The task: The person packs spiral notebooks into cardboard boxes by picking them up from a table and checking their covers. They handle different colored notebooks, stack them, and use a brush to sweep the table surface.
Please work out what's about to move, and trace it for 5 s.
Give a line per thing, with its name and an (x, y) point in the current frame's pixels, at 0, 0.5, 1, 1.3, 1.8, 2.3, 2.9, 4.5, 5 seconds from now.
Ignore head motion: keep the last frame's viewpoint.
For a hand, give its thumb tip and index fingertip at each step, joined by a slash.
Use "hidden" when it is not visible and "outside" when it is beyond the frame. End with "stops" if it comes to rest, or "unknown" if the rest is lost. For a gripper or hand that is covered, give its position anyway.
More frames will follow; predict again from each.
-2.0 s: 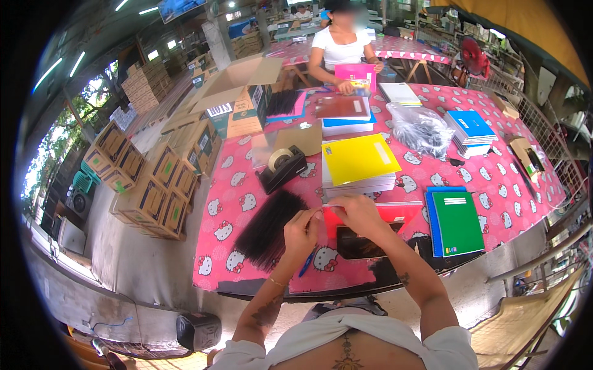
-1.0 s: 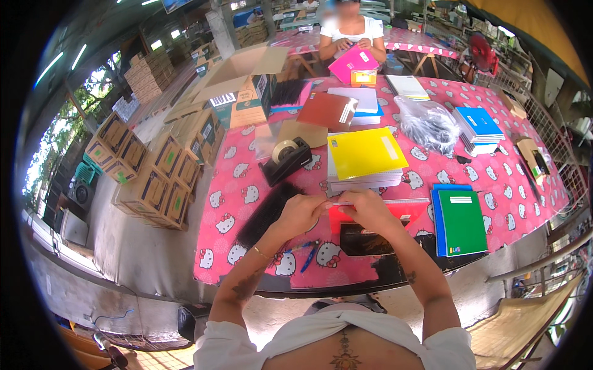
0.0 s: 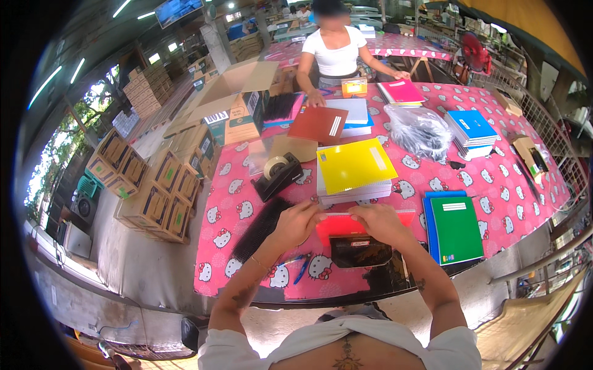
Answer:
black spiral binding coil: (326, 214) (330, 217) (330, 219) (334, 221) (342, 223) (343, 218) (345, 215) (353, 211) (360, 212)
left hand: (323, 221)/(320, 211) (339, 225)/(317, 199) (343, 232)/(325, 207) (349, 226)/(329, 198) (346, 227)/(342, 220) (348, 223)/(341, 208) (360, 221)/(341, 194) (393, 242)/(386, 214) (400, 250)/(394, 224)
right hand: (356, 218)/(353, 214) (354, 218)/(352, 215) (352, 219)/(351, 217) (350, 226)/(349, 220) (390, 232)/(383, 213) (387, 229)/(380, 217) (385, 228)/(379, 219) (382, 234)/(376, 222) (382, 241)/(379, 231)

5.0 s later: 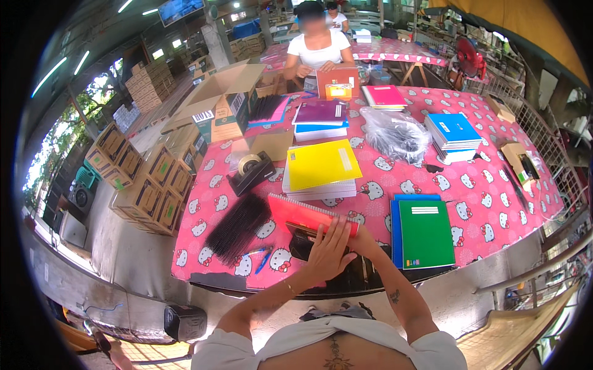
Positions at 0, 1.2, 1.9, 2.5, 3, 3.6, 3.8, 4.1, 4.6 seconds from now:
red spiral notebook: (310, 217) (336, 238) (332, 232) (425, 230) stops
yellow spiral notebook: (322, 165) (322, 165) (322, 165) (322, 163) (319, 159) (322, 156) (320, 161) (323, 149) (341, 222)
blue-handled pliers: (261, 256) (271, 239) (264, 239) (264, 263) stops
left hand: (352, 248)/(346, 222) (261, 228)/(276, 232) (264, 247)/(270, 238) (318, 188)/(320, 179) (315, 175)/(314, 173) (318, 170)/(317, 169) (319, 176)/(318, 173) (309, 143)/(314, 134) (334, 208)/(346, 203)
right hand: (339, 240)/(337, 229) (288, 217)/(293, 213) (331, 229)/(328, 219) (404, 227)/(399, 222) (349, 195)/(353, 185) (355, 175)/(360, 172) (348, 170)/(353, 165) (354, 161)/(364, 147) (356, 245)/(364, 234)

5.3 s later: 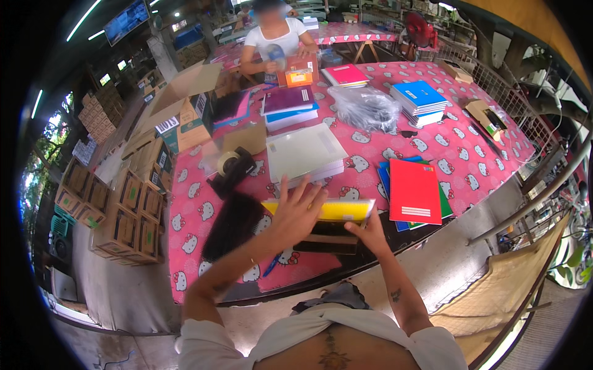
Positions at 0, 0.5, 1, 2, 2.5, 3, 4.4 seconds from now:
yellow spiral notebook: (326, 210) (335, 210) (336, 206) (338, 212) stops
left hand: (319, 210)/(325, 191) (276, 228)/(270, 213) (260, 214)/(256, 208) (283, 216)/(282, 211) (288, 212)/(286, 201) (285, 201)/(290, 207) (289, 209)/(289, 199)
right hand: (348, 223)/(358, 202) (357, 219)/(361, 205) (313, 226)/(312, 204) (301, 208)/(300, 204) stops

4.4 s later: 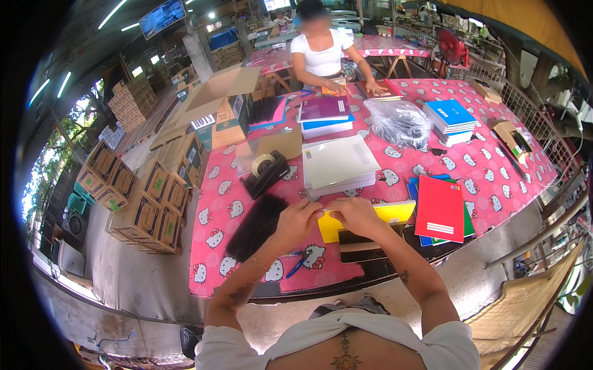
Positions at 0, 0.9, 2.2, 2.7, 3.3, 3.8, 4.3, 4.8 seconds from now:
black spiral binding coil: (321, 211) (328, 210) (327, 210) (348, 214) (343, 216) (346, 209) (349, 214) (355, 211)
left hand: (321, 214)/(322, 204) (329, 213)/(319, 198) (349, 237)/(328, 215) (348, 226)/(338, 211) (339, 220)/(335, 210) (354, 233)/(338, 208) (356, 223)/(344, 191) (366, 221)/(355, 191)
right hand: (334, 215)/(331, 210) (352, 214)/(347, 208) (350, 216)/(344, 208) (393, 217)/(391, 188) (389, 222)/(380, 213) stops

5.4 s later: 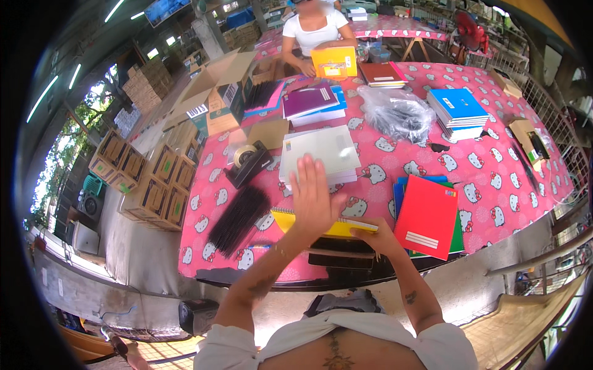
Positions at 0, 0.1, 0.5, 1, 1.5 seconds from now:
yellow spiral notebook: (326, 226) (324, 220) (322, 220) (322, 225) (340, 227)
black spiral binding coil: (317, 216) (324, 208) (323, 209) (322, 215) (337, 225)
left hand: (350, 220)/(335, 187) (354, 237)/(345, 205) (368, 229)/(356, 194) (365, 255)/(352, 220) (279, 260)/(275, 244)
right hand: (352, 231)/(347, 217) (353, 229)/(349, 215) (354, 227)/(351, 215) (356, 232)/(356, 217) (324, 272)/(323, 259)

